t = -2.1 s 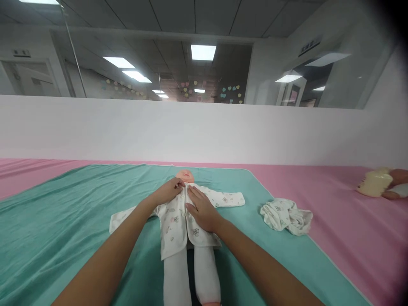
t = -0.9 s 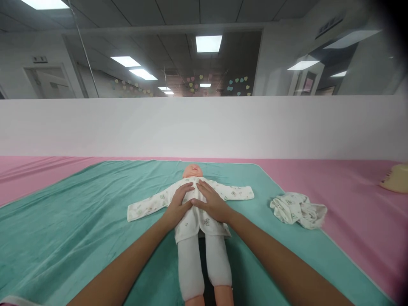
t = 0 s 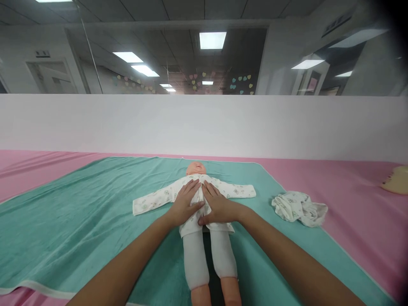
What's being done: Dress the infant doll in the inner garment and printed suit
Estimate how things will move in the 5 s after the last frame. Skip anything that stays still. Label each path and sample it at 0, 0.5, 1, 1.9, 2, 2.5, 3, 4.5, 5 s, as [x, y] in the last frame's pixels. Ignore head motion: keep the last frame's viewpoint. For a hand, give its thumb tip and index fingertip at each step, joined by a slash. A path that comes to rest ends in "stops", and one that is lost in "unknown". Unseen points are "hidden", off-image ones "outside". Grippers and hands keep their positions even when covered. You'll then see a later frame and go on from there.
infant doll: [204, 221] [204, 221] [204, 220] [196, 209] [196, 209] [203, 209] stops
printed baby shirt: [200, 200] [201, 199] [201, 199] [199, 187] [199, 188] [203, 189] stops
left hand: [204, 202]/[203, 183] [189, 198]/[193, 198] [183, 193]/[182, 199] [183, 190]/[183, 180] [183, 190]/[183, 180] [180, 190]/[182, 190] [153, 190]/[153, 189] [148, 187]/[140, 179] [175, 193]/[174, 183]
right hand: [201, 224]/[201, 185] [219, 198]/[214, 191] [222, 195]/[220, 202] [212, 206]/[219, 187] [212, 206]/[218, 186] [223, 195]/[222, 186] [254, 188]/[256, 190] [262, 192]/[258, 189] [233, 196]/[233, 184]

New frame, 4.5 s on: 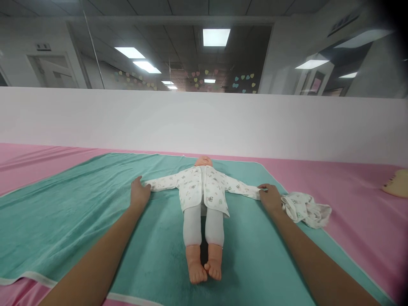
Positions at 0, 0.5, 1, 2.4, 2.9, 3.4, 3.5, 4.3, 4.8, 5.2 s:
printed baby shirt: [203, 187] [203, 187] [202, 187] [203, 187] [202, 187] [202, 187] [203, 187] [194, 191] stops
printed baby pants: [305, 209] [305, 209] [305, 209] [305, 209] [305, 209] [305, 209] [305, 209] [352, 263] outside outside
left hand: [149, 183]/[141, 176] [176, 190]/[175, 180] [167, 187]/[161, 181] [157, 190]/[157, 184] [154, 190]/[158, 187] [148, 189]/[151, 184] [146, 187]/[151, 180] [244, 249]/[234, 192] unknown
right hand: [263, 191]/[259, 188] [234, 195]/[234, 183] [234, 196]/[239, 183] [242, 195]/[248, 186] [248, 193]/[249, 187] [261, 195]/[255, 186] [268, 198]/[267, 186] outside [330, 203]/[317, 194] unknown

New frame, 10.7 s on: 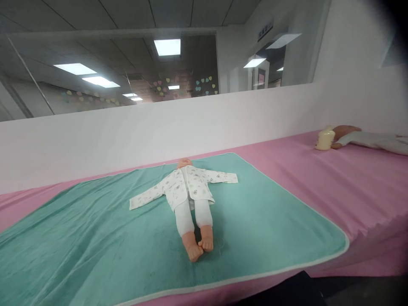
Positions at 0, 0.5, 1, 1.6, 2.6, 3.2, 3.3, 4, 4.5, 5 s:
printed baby pants: hidden [183, 250] [200, 240] [210, 248] [212, 244] [209, 243] [208, 243] [209, 224] [192, 210] [199, 212]

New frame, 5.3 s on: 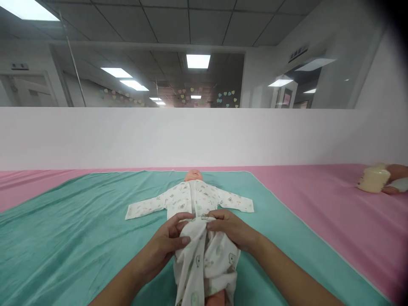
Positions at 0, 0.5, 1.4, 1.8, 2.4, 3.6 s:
printed baby pants: [204, 258] [193, 252] [202, 261] [190, 266] [180, 275] [189, 279]
left hand: [191, 238]/[194, 219] [168, 210]/[164, 219] [193, 240]/[191, 241] [188, 225]/[190, 219] [188, 226]/[185, 235] [189, 241]/[198, 238]
right hand: [206, 226]/[212, 228] [219, 212]/[226, 216] [200, 235]/[196, 234] [192, 246]/[188, 244] outside/[173, 268] outside/[184, 270]

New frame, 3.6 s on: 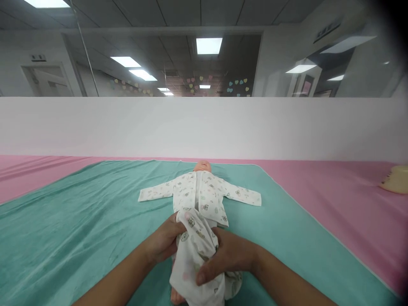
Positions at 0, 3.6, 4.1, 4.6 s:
printed baby pants: [198, 257] [175, 271] [194, 269] [194, 272]
left hand: [197, 224]/[206, 222] [182, 289]/[172, 274] [169, 272]/[164, 252] [165, 224]/[167, 224]
right hand: [205, 281]/[193, 248] [196, 296]/[186, 279] unknown

